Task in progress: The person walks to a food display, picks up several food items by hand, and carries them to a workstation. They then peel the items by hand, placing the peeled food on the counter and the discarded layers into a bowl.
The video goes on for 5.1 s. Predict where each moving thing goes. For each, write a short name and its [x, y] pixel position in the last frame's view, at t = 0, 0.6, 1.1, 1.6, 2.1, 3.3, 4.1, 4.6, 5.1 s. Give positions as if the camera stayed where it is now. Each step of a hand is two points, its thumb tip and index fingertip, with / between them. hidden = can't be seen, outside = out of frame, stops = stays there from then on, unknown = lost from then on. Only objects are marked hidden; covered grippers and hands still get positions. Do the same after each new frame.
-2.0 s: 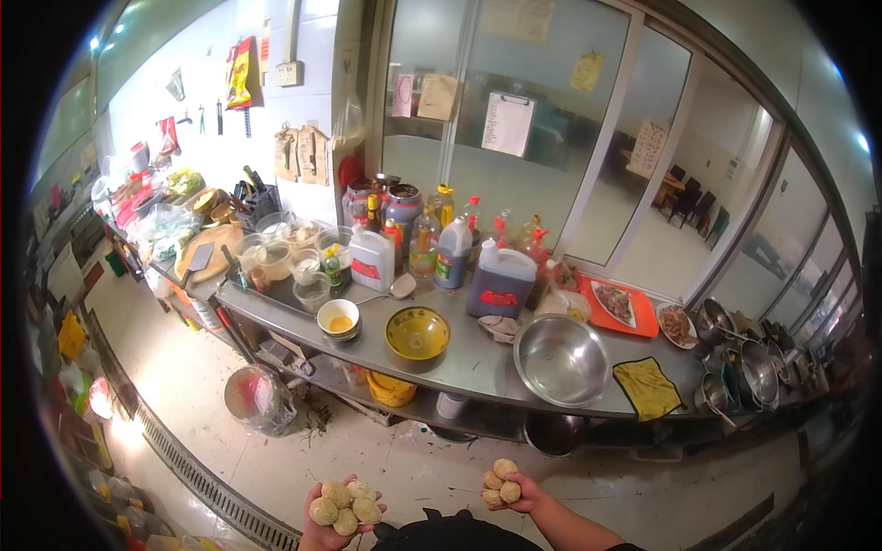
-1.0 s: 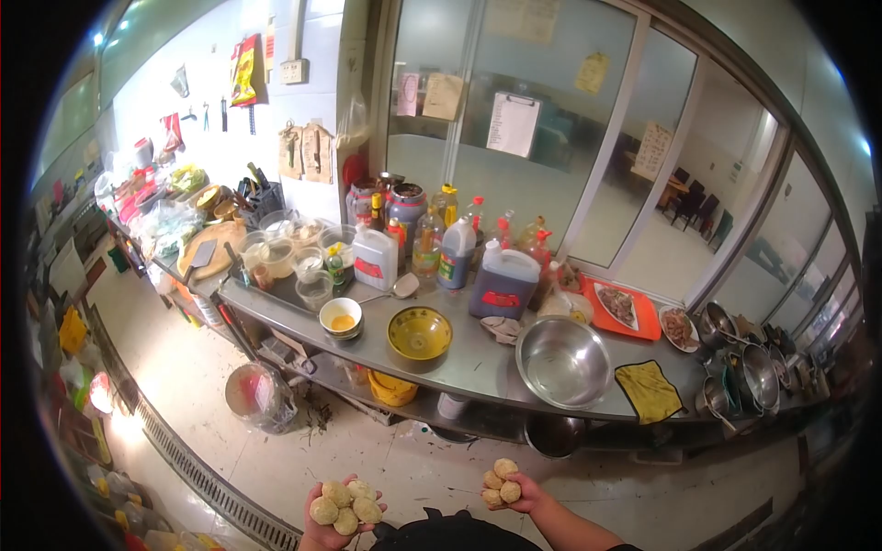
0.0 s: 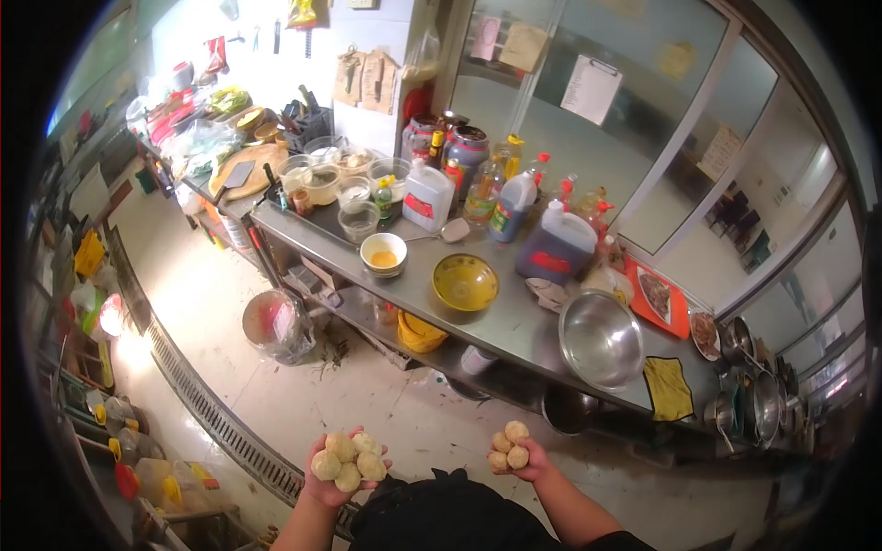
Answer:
bunch of brown coated eggs: [509, 448] [446, 424] [312, 365] [222, 261] [241, 196] [251, 196] stops
pale coated egg: [367, 444] [288, 432] [202, 406] [132, 319] [123, 245] [197, 168] [230, 166] [231, 172] [230, 175]
brown coated egg: [340, 446] [268, 436] [188, 415] [120, 327] [114, 246] [192, 162] [228, 161] [231, 168] [231, 170]
brown coated egg: [371, 466] [297, 453] [211, 424] [136, 332] [122, 255] [188, 174] [222, 172] [223, 178] [222, 180]
brown coated egg: [347, 477] [275, 464] [196, 434] [124, 336] [113, 253] [182, 166] [216, 165] [218, 171] [218, 173]
brown coated egg: [325, 464] [257, 455] [183, 434] [114, 339] [105, 251] [183, 160] [221, 161] [224, 168] [223, 170]
left hand: [320, 434]/[360, 427] [255, 427]/[280, 416] [179, 412]/[195, 395] [112, 326]/[128, 314] [109, 242]/[123, 239] [194, 156]/[203, 162] [232, 155]/[236, 164] [235, 161]/[238, 171] [235, 163]/[238, 174]
right hand: [519, 440]/[500, 438] [456, 415]/[438, 416] [316, 352]/[306, 360] [216, 260]/[219, 257] [237, 206]/[239, 192] [251, 209]/[263, 201] [227, 185]/[238, 184] [224, 170]/[238, 177] [218, 178]/[226, 178]

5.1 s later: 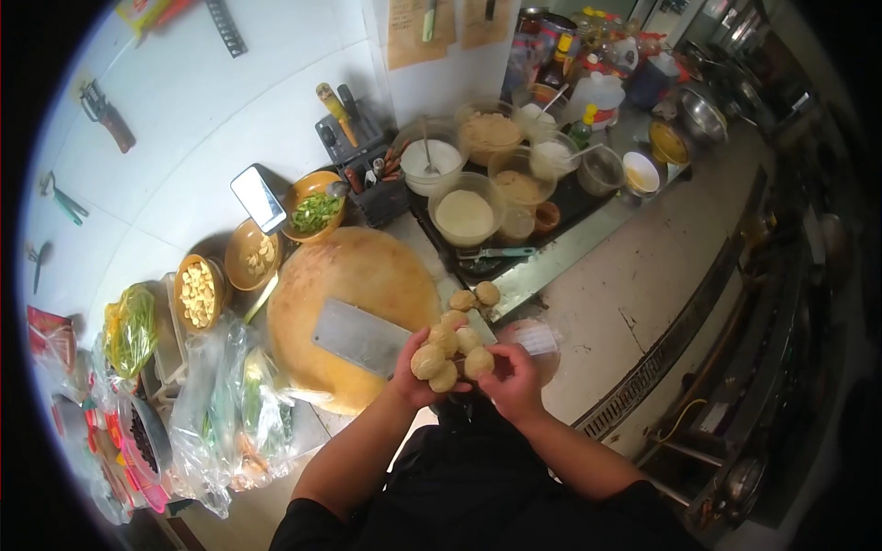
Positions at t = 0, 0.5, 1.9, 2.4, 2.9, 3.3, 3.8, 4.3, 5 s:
pale coated egg: [467, 340] [442, 350] [442, 358] [438, 352] [473, 341] [424, 372] [413, 380] [454, 378] [597, 349]
brown coated egg: [442, 340] [414, 353] [415, 366] [412, 364] [444, 350] [397, 385] [387, 394] [425, 390] [588, 364]
brown coated egg: [478, 362] [509, 284] stops
brown coated egg: [442, 376] [419, 388] [526, 273] stops
brown coated egg: [427, 362] [398, 376] [425, 395] [429, 392] [501, 374] [551, 271] [539, 263] stops
left hand: [424, 328]/[465, 323] [393, 341]/[438, 331] [394, 356]/[433, 340] [390, 353]/[428, 333] [426, 339]/[465, 318] [377, 376]/[413, 354] [366, 386]/[402, 362] [404, 380]/[442, 359] [571, 360]/[582, 333]
right hand: [474, 373]/[486, 350] [507, 285]/[517, 274] [524, 285]/[529, 258] [491, 344]/[500, 329] [495, 387]/[503, 366] [544, 275]/[556, 265] [540, 275]/[550, 262] [611, 286]/[610, 284] [677, 168]/[670, 174]

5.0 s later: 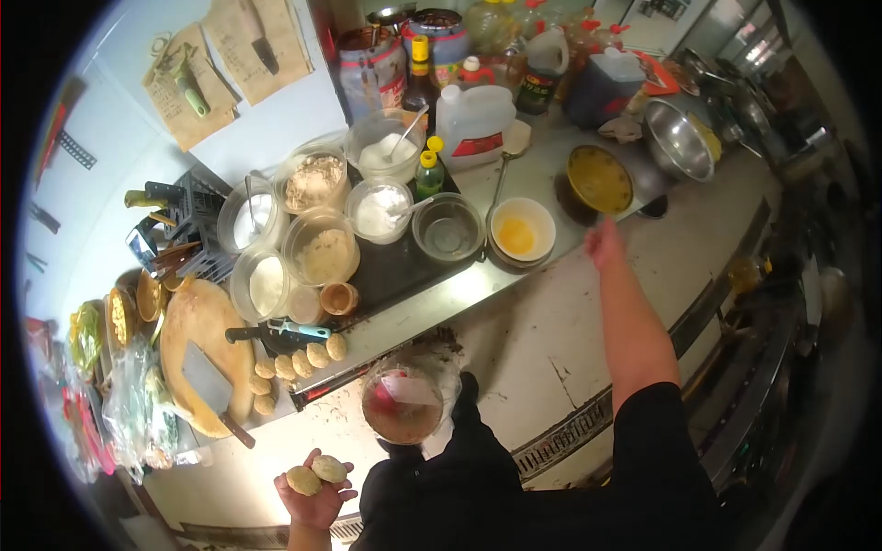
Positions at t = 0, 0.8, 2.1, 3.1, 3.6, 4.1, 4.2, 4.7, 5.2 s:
yellow patterned bowl: [598, 180] [333, 315] [206, 389] stops
pale coated egg: [329, 470] [291, 490] [213, 476] [322, 435] [331, 453] [345, 468] [353, 466] [351, 472] [331, 478]
brown coated egg: [303, 481] [277, 503] [208, 485] [319, 461] [318, 459] [331, 487] [343, 482] [344, 486] [316, 488]
left hand: [282, 472]/[314, 448] [258, 501]/[284, 475] [195, 482]/[212, 462] [320, 450]/[327, 426] [331, 463]/[331, 442] [336, 474]/[351, 461] [343, 467]/[352, 451] [348, 474]/[357, 463] [319, 474]/[329, 471]
right hand: [607, 217]/[597, 224] [381, 331]/[379, 339] [232, 404]/[237, 413] [324, 446]/[327, 426] [341, 458]/[341, 446] [359, 470]/[355, 455] [361, 474]/[356, 459] [358, 481]/[359, 470] [353, 480]/[354, 470]

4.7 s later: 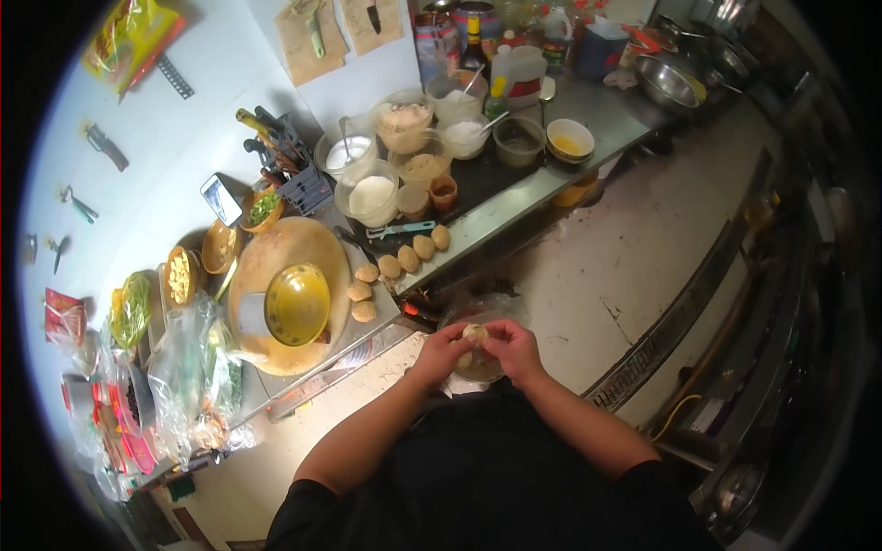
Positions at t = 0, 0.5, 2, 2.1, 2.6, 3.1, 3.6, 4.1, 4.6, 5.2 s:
pale coated egg: [474, 335] [453, 343] [461, 341] [461, 341] [448, 337] [454, 340] [446, 344] [445, 353] [381, 331] [303, 305]
brown coated egg: [464, 358] [437, 363] [442, 363] [442, 364] [434, 361] [442, 367] [429, 368] [435, 359] [389, 361] [410, 344]
left hand: [471, 336]/[477, 330] [443, 337]/[451, 337] [452, 344]/[459, 340] [453, 345]/[460, 341] [447, 341]/[458, 334] [453, 345]/[457, 340] [442, 343]/[454, 342] [448, 363]/[443, 341] [385, 335]/[381, 330] [398, 321]/[414, 329]
right hand: [484, 339]/[483, 328] [478, 340]/[476, 332] [486, 339]/[481, 327] [487, 339]/[482, 325] [506, 332]/[499, 320] [460, 354]/[467, 333] [465, 357]/[467, 340] [458, 357]/[456, 343] [471, 339]/[466, 342] [418, 368]/[412, 331]

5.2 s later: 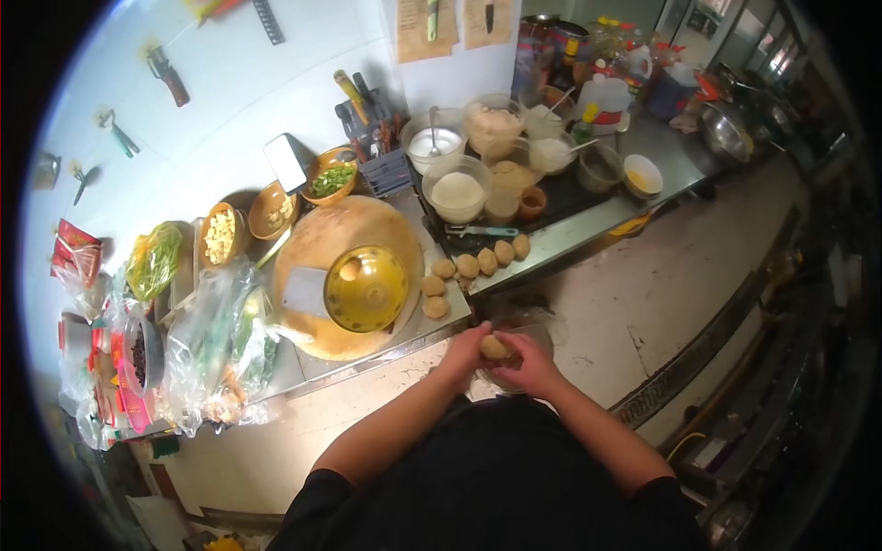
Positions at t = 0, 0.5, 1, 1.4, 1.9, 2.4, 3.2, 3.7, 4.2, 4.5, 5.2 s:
brown coated egg: [493, 347] [533, 343] [547, 335] [563, 336] [570, 345] [548, 344] [539, 354] [538, 354] [539, 358] [538, 356] [545, 352]
brown coated egg: [436, 307] [429, 308] [528, 338] [540, 338] [536, 334] hidden hidden hidden hidden hidden hidden
left hand: [487, 323]/[497, 332] [437, 328]/[438, 306] [528, 310]/[545, 318] [537, 309]/[557, 319] [543, 337]/[539, 321] [553, 336]/[550, 334] [541, 366]/[547, 350] [538, 364]/[546, 343] [542, 369]/[550, 350] [541, 361]/[544, 350] [546, 370]/[549, 341]
right hand: [498, 371]/[499, 335] [532, 348]/[537, 336] [553, 338]/[562, 317] [560, 345]/[573, 323] [584, 338]/[565, 340] [558, 349]/[557, 335] [559, 352]/[552, 345] [554, 365]/[550, 345] [556, 366]/[554, 354] [563, 360]/[563, 344] [552, 364]/[549, 342]

